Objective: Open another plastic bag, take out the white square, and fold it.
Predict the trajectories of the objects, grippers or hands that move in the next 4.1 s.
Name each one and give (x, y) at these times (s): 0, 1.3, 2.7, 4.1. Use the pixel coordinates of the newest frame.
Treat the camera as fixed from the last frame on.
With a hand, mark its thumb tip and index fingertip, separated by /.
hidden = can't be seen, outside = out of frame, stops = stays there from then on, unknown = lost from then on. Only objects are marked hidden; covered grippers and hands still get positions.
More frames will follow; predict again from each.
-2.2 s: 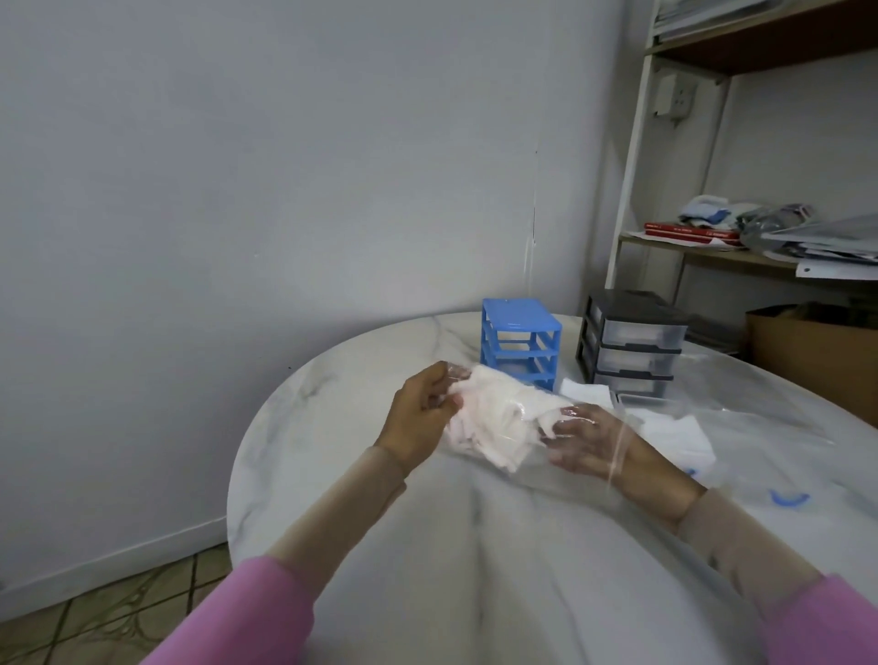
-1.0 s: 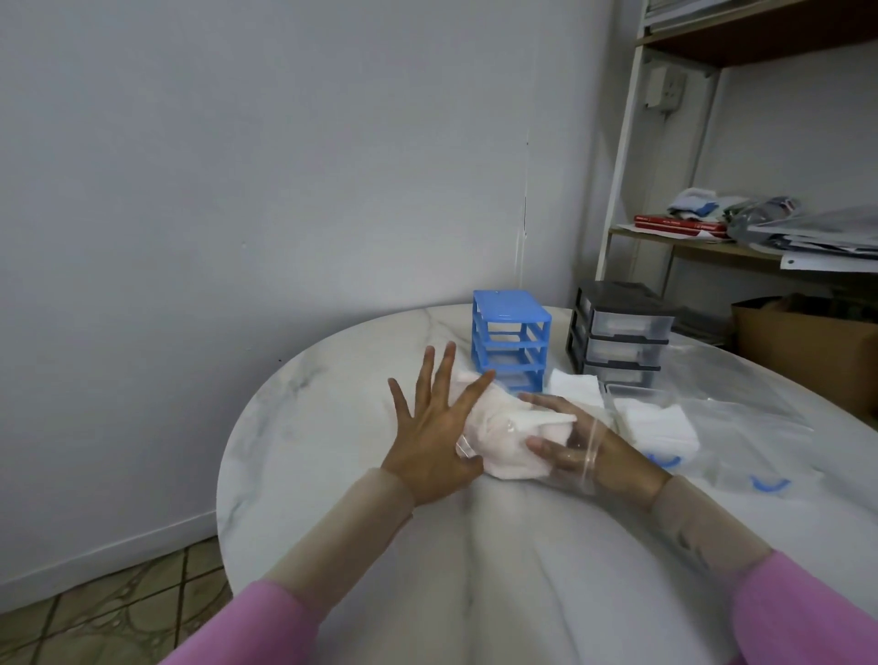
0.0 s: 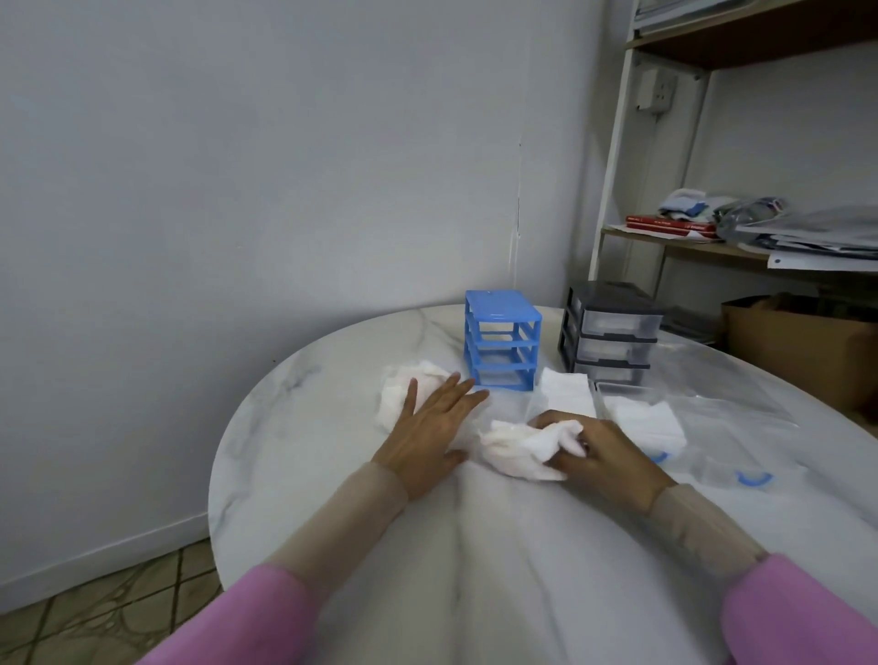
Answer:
clear plastic bag of cotton pads: (416, 392) (437, 398) stops
loose pile of white cotton squares: (528, 448) (652, 509) (624, 506) (624, 506)
small stack of white cotton squares: hidden hidden (577, 434) (562, 406)
left hand: (463, 440)/(484, 380) (601, 475)/(594, 436) (564, 432)/(557, 419) (550, 400)/(556, 388)
right hand: (537, 445)/(527, 455) (619, 461)/(618, 426) (643, 389)/(643, 378) (579, 459)/(587, 439)

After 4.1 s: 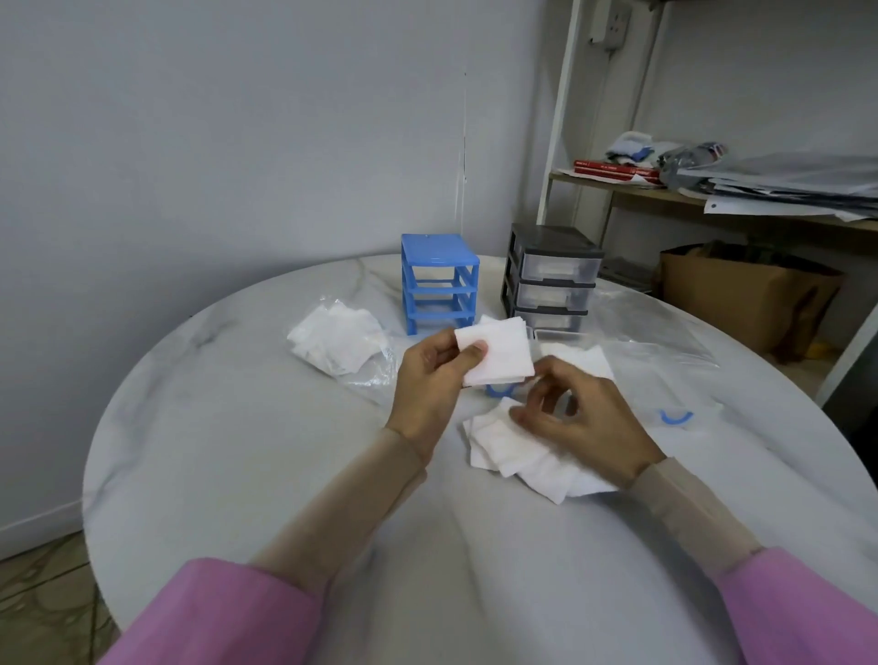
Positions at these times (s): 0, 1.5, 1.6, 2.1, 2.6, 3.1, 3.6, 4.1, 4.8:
small stack of white cotton squares: (494, 352) (534, 387) (535, 387) (493, 361) (478, 354) (493, 367) (526, 384) (524, 390) (506, 393)
left hand: (480, 347)/(488, 333) (494, 376)/(515, 369) (495, 366)/(515, 369) (471, 348)/(480, 363) (455, 340)/(466, 350) (477, 352)/(480, 372) (495, 366)/(516, 361) (504, 359)/(522, 365) (479, 355)/(494, 364)
right hand: (509, 406)/(518, 385) (532, 370)/(543, 372) (531, 371)/(545, 375) (511, 406)/(518, 391) (515, 404)/(525, 404) (535, 366)/(545, 357) (544, 360)/(572, 367) (532, 372)/(556, 379) (521, 393)/(537, 397)

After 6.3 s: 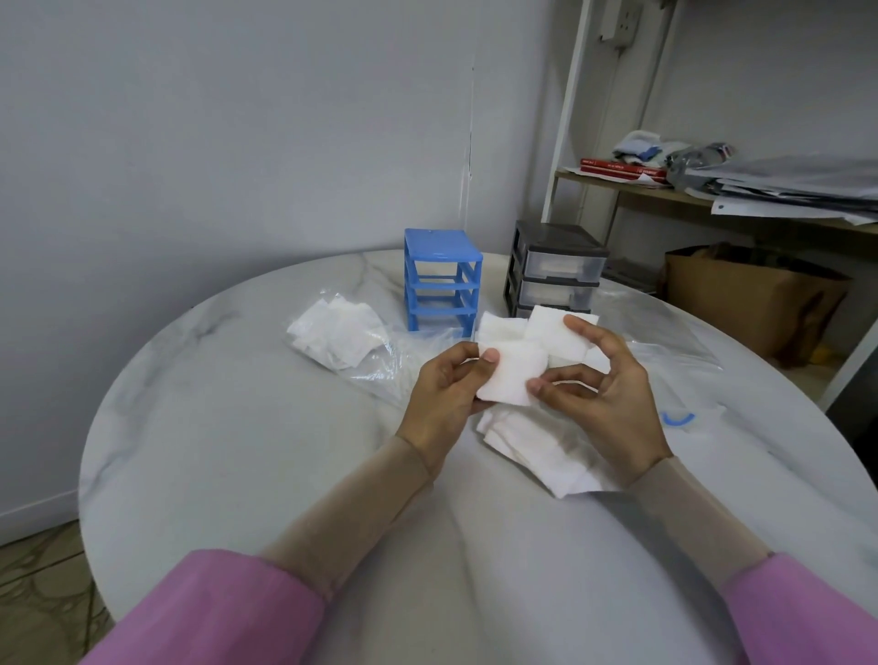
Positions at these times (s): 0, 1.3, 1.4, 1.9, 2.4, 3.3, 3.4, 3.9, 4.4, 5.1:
small stack of white cotton squares: (510, 373) (505, 389) (502, 391) (509, 385) (517, 384) (568, 307) (571, 312) (574, 329) (566, 332) (557, 334)
left hand: (497, 352)/(506, 357) (502, 373)/(499, 367) (499, 376)/(497, 369) (479, 345)/(506, 357) (509, 372)/(517, 358) (548, 307)/(545, 288) (551, 313)/(545, 293) (547, 325)/(564, 321) (519, 307)/(549, 303) (525, 323)/(522, 318)
right hand: (523, 382)/(562, 316) (566, 345)/(567, 327) (555, 354)/(557, 335) (523, 386)/(523, 373) (528, 381)/(544, 337) (584, 296)/(587, 282) (585, 303)/(592, 290) (588, 325)/(587, 319) (599, 314)/(589, 316) (547, 336)/(544, 310)

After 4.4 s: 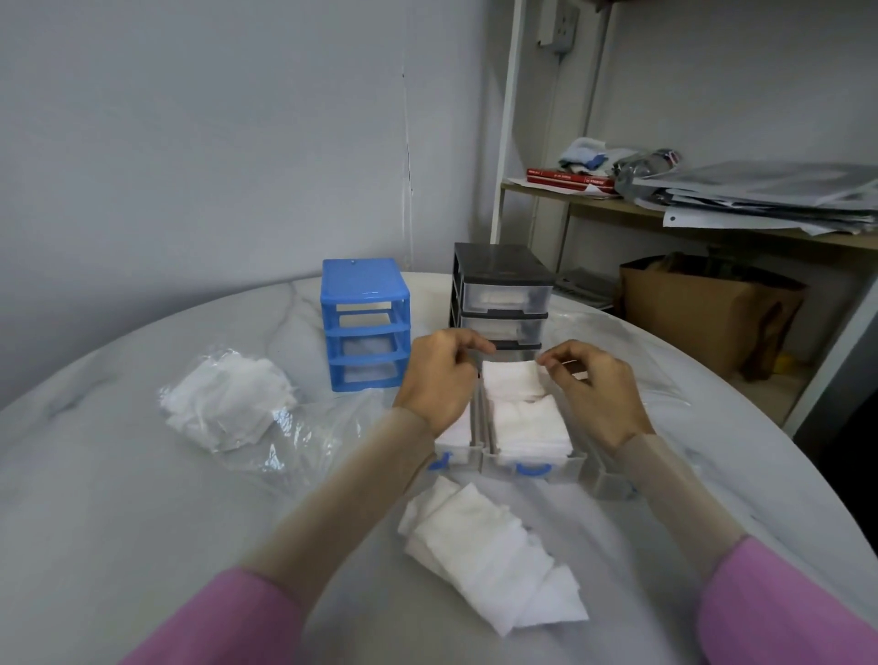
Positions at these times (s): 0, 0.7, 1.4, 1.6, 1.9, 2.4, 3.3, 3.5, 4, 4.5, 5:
left hand: (455, 353)/(491, 344) (465, 369)/(464, 359) (480, 379)/(474, 343) (510, 382)/(516, 375) (519, 404)/(519, 398) (510, 363)/(523, 380) (495, 363)/(492, 365) (485, 363)/(492, 362) (482, 361)/(493, 362) (461, 477)/(477, 471) (440, 508)/(455, 487)
right hand: (549, 354)/(538, 356) (489, 388)/(487, 352) (501, 376)/(490, 359) (533, 394)/(518, 389) (528, 412)/(528, 402) (527, 393)/(528, 391) (536, 371)/(552, 362) (532, 380)/(540, 373) (544, 368)/(531, 368) (464, 530)/(472, 492) (458, 546)/(470, 500)

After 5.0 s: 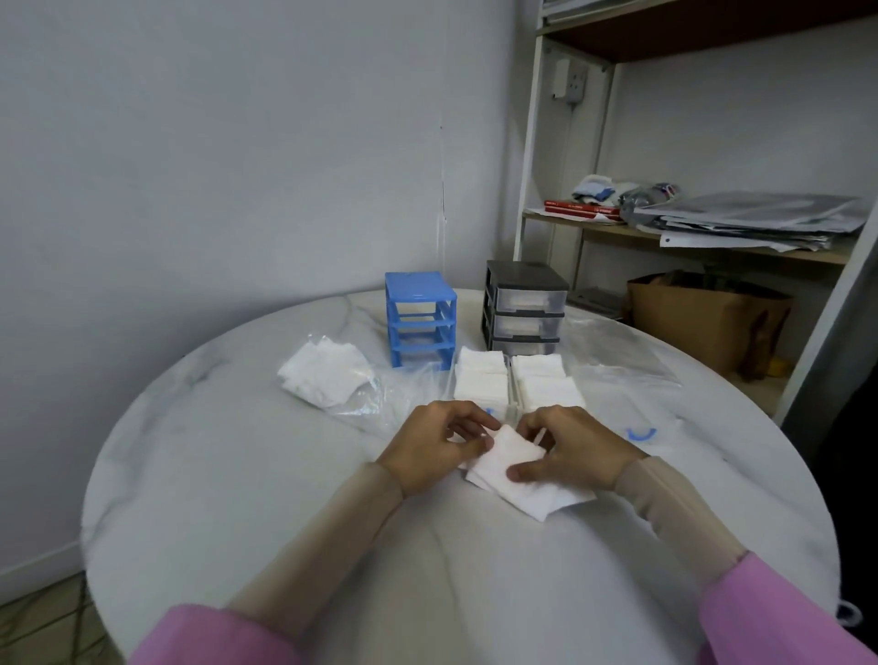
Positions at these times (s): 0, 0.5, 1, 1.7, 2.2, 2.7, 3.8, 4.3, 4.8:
small stack of white cotton squares: (506, 459) (503, 421) (475, 381) (445, 392) (448, 395) (441, 398) (438, 402) (444, 415) (478, 420)
left hand: (486, 439)/(497, 426) (496, 419)/(503, 423) (472, 388)/(479, 383) (465, 390)/(478, 386) (466, 373)/(481, 380) (472, 395)/(476, 385) (470, 387)/(488, 400) (491, 400)/(493, 422) (499, 425)/(500, 416)
right hand: (501, 464)/(507, 439) (507, 420)/(513, 412) (508, 381)/(517, 360) (491, 394)/(491, 371) (486, 395)/(494, 371) (479, 406)/(489, 375) (472, 417)/(479, 353) (476, 423)/(487, 406) (505, 420)/(525, 432)

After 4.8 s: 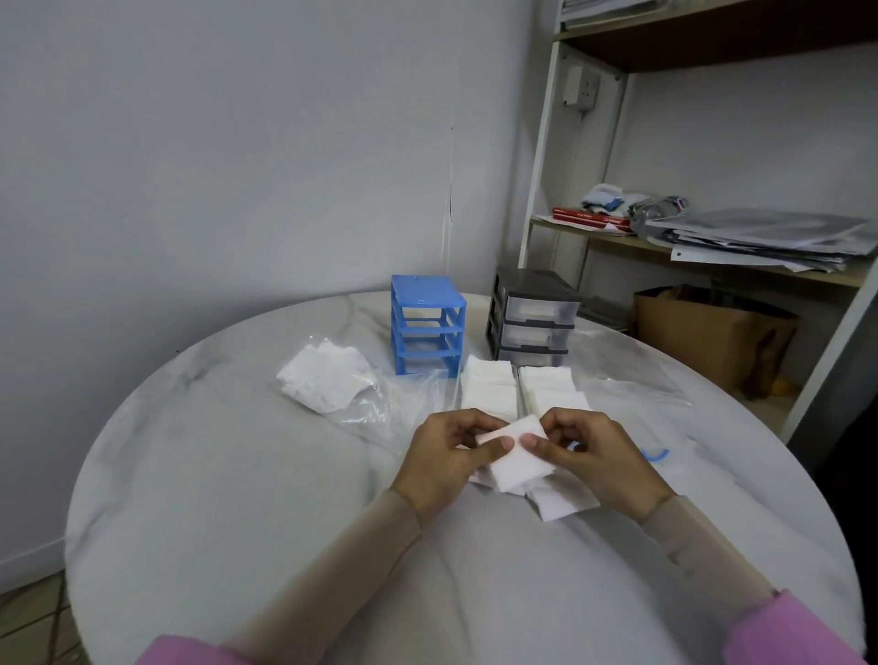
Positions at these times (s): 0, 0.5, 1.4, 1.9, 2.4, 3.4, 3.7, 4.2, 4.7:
loose pile of white cotton squares: (549, 494) (549, 494) (546, 483) (524, 472) (523, 482) (535, 431) (519, 417) (496, 410) (516, 474)
small stack of white cotton squares: (517, 454) (615, 419) (664, 437) (656, 438) stops
few white cotton squares: hidden hidden hidden hidden hidden hidden (554, 412) (556, 392) (541, 402)
left hand: (511, 441)/(512, 432) (498, 434)/(514, 424) (510, 471)/(516, 442) (503, 439)/(508, 428) (508, 465)/(504, 455) (525, 408)/(515, 405) (502, 396)/(505, 389) (481, 385)/(489, 376) (513, 450)/(505, 428)
right hand: (517, 436)/(537, 450) (592, 405)/(593, 415) (648, 415)/(642, 418) (615, 426)/(606, 430) (615, 423)/(607, 429) (551, 424)/(531, 390) (529, 425)/(524, 389) (555, 395)/(578, 366) (540, 408)/(533, 401)

